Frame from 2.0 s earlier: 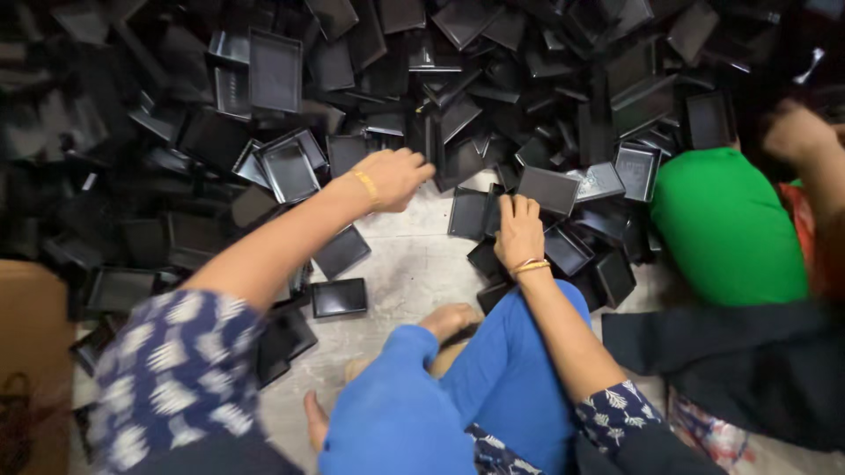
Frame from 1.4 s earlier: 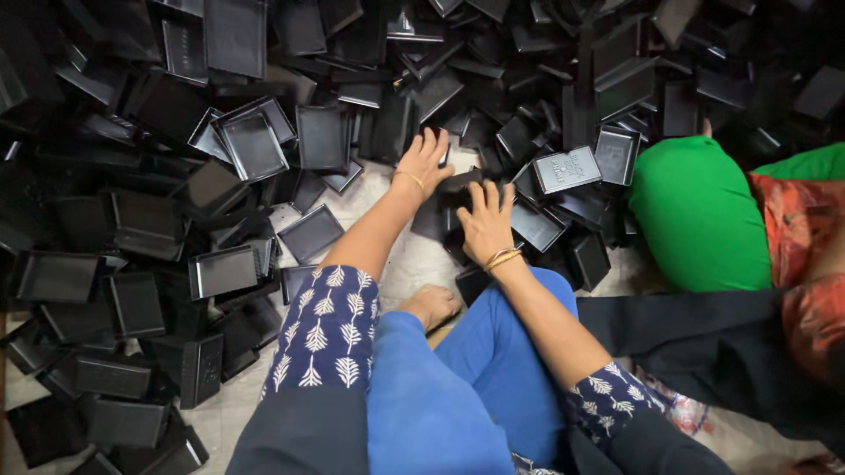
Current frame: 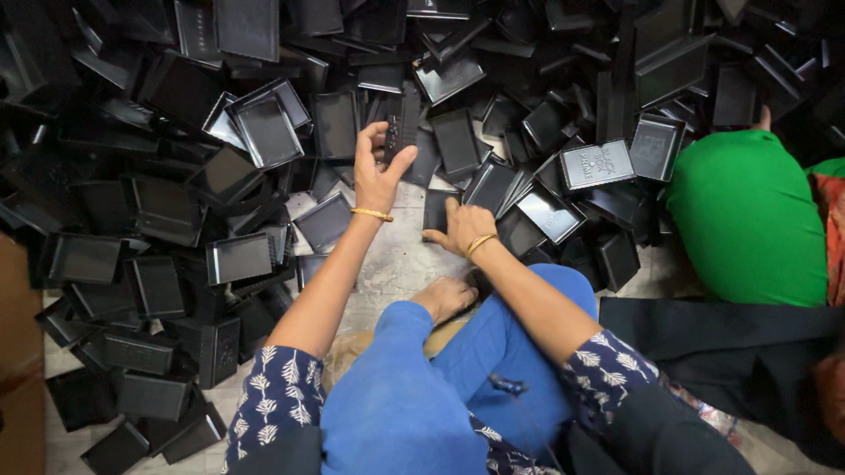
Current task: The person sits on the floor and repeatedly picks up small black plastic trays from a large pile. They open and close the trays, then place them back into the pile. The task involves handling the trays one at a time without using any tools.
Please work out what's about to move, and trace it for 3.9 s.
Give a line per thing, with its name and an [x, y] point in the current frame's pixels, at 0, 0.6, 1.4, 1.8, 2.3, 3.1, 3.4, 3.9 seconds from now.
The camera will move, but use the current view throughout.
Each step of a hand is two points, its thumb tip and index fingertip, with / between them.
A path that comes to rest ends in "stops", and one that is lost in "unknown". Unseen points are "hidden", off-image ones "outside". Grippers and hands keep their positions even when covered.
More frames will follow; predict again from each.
black plastic tray: [400, 125] [406, 152] [424, 173] [437, 173] [396, 218] [381, 237] stops
black plastic tray: [441, 212] [435, 192] [439, 166] [444, 168] hidden hidden hidden hidden
black plastic tray: [456, 140] [456, 140] hidden hidden [454, 140] [461, 152] [437, 168] [430, 171]
black plastic tray: hidden hidden hidden hidden [416, 154] [412, 171] [398, 165] [417, 173]
left hand: [414, 149]/[385, 122] [419, 179]/[405, 140] [420, 208]/[423, 163] [415, 199]/[426, 155] [375, 241]/[400, 201] [415, 190]/[410, 183] [409, 186]/[408, 167] [431, 203]/[436, 127]
right hand: [417, 233]/[453, 208] [433, 209]/[442, 168] [451, 202]/[451, 135] [469, 166]/[457, 130] [436, 182]/[447, 136] [453, 161]/[480, 133] [437, 189]/[456, 119] [427, 206]/[441, 135]

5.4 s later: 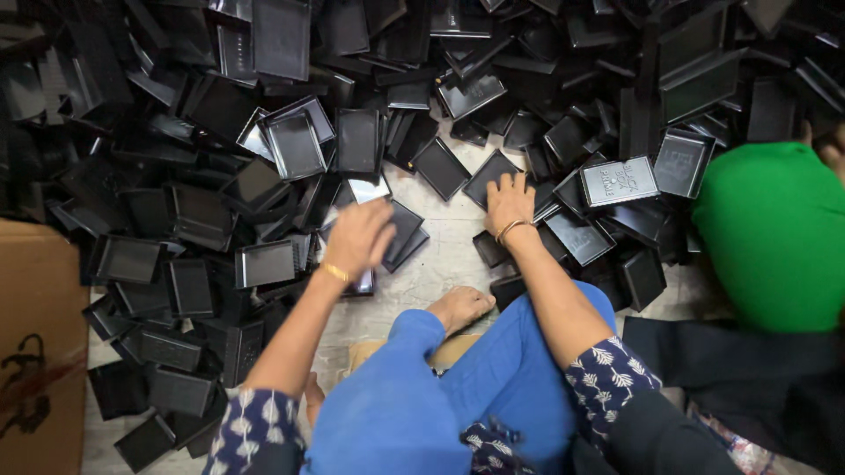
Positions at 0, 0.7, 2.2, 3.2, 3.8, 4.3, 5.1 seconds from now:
black plastic tray: [399, 228] [382, 239] stops
black plastic tray: [296, 144] [286, 133] [447, 169] [424, 197] [353, 223] stops
black plastic tray: [491, 178] [457, 205] [467, 165] [433, 196] hidden hidden hidden
ribbed black plastic tray: hidden hidden hidden hidden [316, 191] [311, 131] [428, 188]
black plastic tray: hidden hidden hidden [406, 185] [426, 199] [453, 173] [448, 192]
left hand: [392, 232]/[390, 208] [333, 151]/[336, 105] [459, 180]/[447, 139] [396, 220]/[398, 189] [331, 198]/[313, 178] [312, 154]/[298, 138] [441, 210]/[423, 161]
right hand: [491, 210]/[489, 186] [476, 222]/[474, 192] [470, 176]/[474, 137] [441, 205]/[439, 177] [439, 224]/[444, 197] [450, 194]/[456, 145] [460, 194]/[446, 151]

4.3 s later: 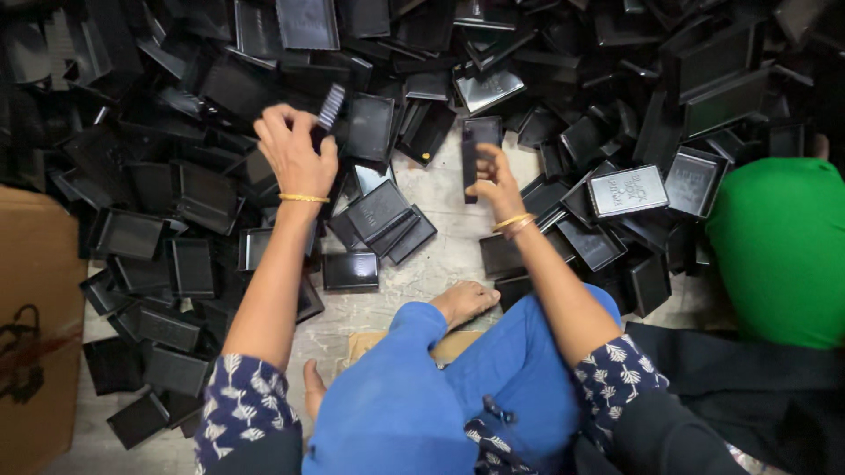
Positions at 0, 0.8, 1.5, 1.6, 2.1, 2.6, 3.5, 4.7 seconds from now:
ribbed black plastic tray: [327, 113] [445, 179] [446, 181] [451, 176] [436, 187] [374, 215] hidden hidden
black plastic tray: [470, 165] [466, 184] [458, 186] [458, 177] [441, 187] hidden hidden hidden
black plastic tray: [485, 137] [485, 137] [485, 137] [485, 137] [485, 137] [480, 163] [448, 151] [437, 174]
black plastic tray: [317, 123] [317, 123] [317, 123] [317, 123] [317, 123] [317, 123] [439, 164] [435, 174]
left hand: [327, 137]/[315, 120] [457, 203]/[441, 151] [455, 201]/[449, 157] [463, 216]/[447, 154] [410, 213]/[405, 181] [341, 189]/[351, 154] [457, 205]/[427, 177] [412, 205]/[407, 173]
right hand: [465, 187]/[473, 137] [476, 187]/[463, 142] [464, 190]/[456, 142] [467, 176]/[463, 138] [452, 186]/[447, 161] [464, 196]/[482, 177] [466, 194]/[476, 126] [450, 191]/[447, 173]

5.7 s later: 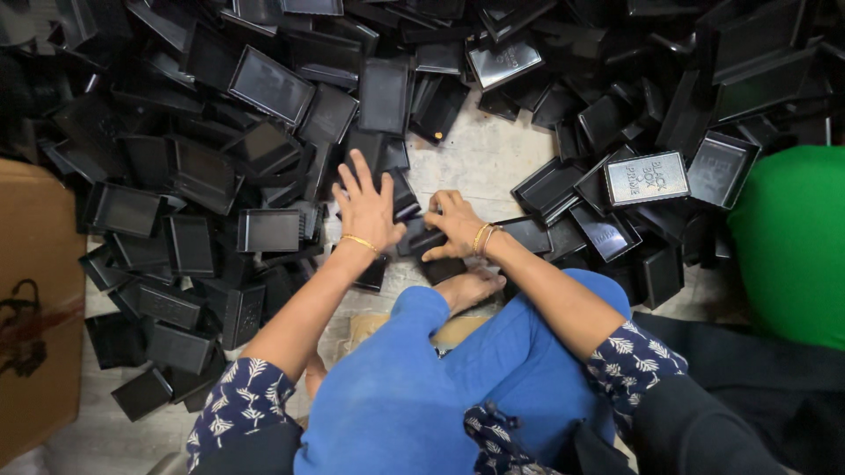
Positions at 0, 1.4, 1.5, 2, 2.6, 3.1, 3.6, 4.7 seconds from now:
black plastic tray: [422, 237] [489, 188] [525, 224] hidden hidden hidden hidden hidden
black plastic tray: [408, 216] [454, 148] [531, 188] hidden hidden hidden hidden hidden
left hand: [399, 227]/[382, 171] [483, 214]/[427, 111] [500, 234]/[467, 122] [538, 232]/[521, 138] [344, 210]/[297, 176] [324, 323]/[260, 298] [373, 164]/[384, 126] [457, 151]/[455, 144]

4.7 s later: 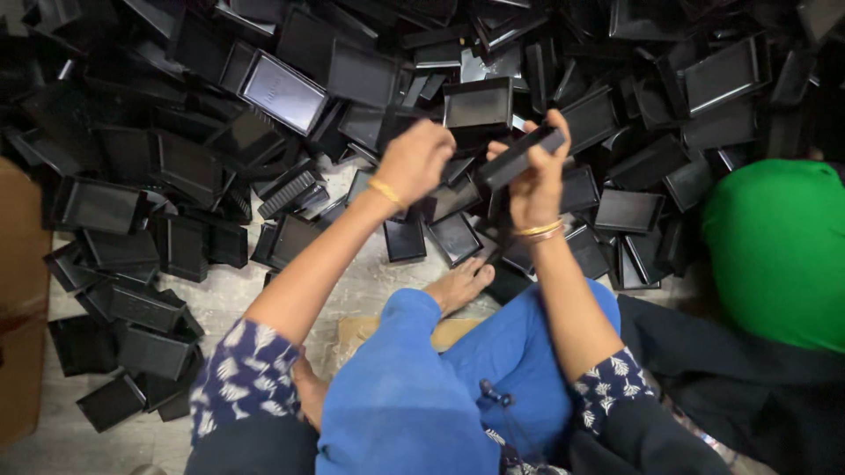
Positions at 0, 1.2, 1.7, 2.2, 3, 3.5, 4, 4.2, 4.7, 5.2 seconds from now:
black plastic tray: [522, 156] [496, 167] [480, 171] [474, 174] [367, 196] [379, 253] stops
ribbed black plastic tray: hidden hidden hidden hidden hidden [450, 130] [511, 112] [513, 122] [508, 124] [484, 137]
black plastic tray: hidden hidden hidden hidden hidden hidden [400, 142] [400, 142] [401, 142] [407, 108]
black plastic tray: hidden hidden hidden hidden hidden [399, 157] [408, 185] [372, 117] [344, 85] [344, 85]
left hand: [450, 154]/[449, 148] [484, 187]/[480, 135] [472, 205]/[470, 144] [471, 212]/[463, 159] [355, 228]/[346, 196] [376, 300]/[385, 261] [413, 216]/[397, 159] [375, 149]/[345, 92] [393, 161]/[405, 117] [423, 135]/[409, 86]
right hand: [525, 152]/[548, 113] [513, 151]/[494, 120] [519, 155]/[500, 116] [511, 171]/[486, 124] [397, 259]/[384, 224] [443, 200]/[431, 176] [510, 141]/[537, 100] [527, 125]/[531, 112] [535, 120]/[539, 100] [475, 160]/[500, 157]

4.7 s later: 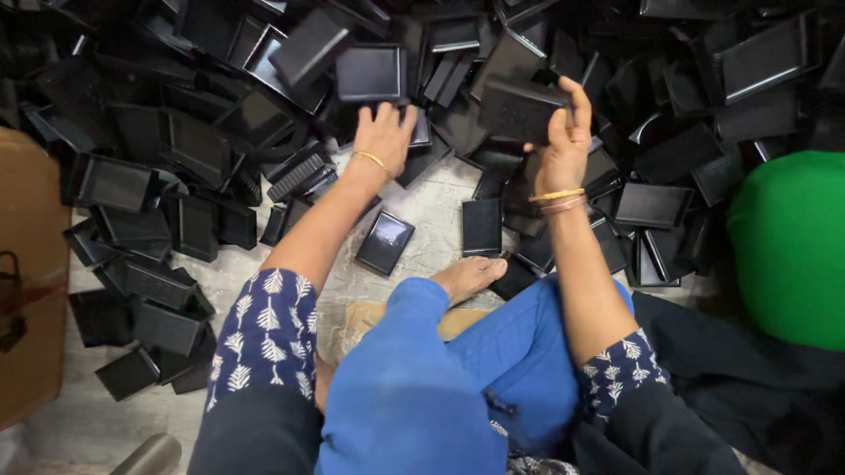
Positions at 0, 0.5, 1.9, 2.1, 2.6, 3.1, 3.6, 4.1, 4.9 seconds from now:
ribbed black plastic tray: [523, 112] [497, 125] [424, 210] [402, 248] [392, 262] stops
black plastic tray: [412, 128] [416, 93] [406, 212] hidden hidden hidden hidden hidden hidden
black plastic tray: [482, 226] [482, 226] [482, 226] [481, 238] [470, 160] [434, 142] [449, 162] [448, 164] [404, 254]
black plastic tray: [350, 201] [350, 201] [350, 201] [350, 201] [360, 190] [361, 198] [425, 182] [442, 168] hidden
left hand: [403, 148]/[417, 102] [433, 122]/[419, 70] [384, 248]/[399, 221] [380, 293]/[393, 257] [366, 210]/[366, 168] [365, 188]/[366, 150] [432, 209]/[422, 167] [441, 205]/[437, 151] [387, 290]/[397, 262]
right hand: [553, 108]/[559, 86] [487, 149]/[513, 147] [450, 214]/[449, 164] [457, 246]/[456, 189] [445, 184]/[464, 160] [443, 193]/[462, 165] [440, 213]/[453, 117] [453, 180]/[462, 118] [423, 211]/[423, 163]

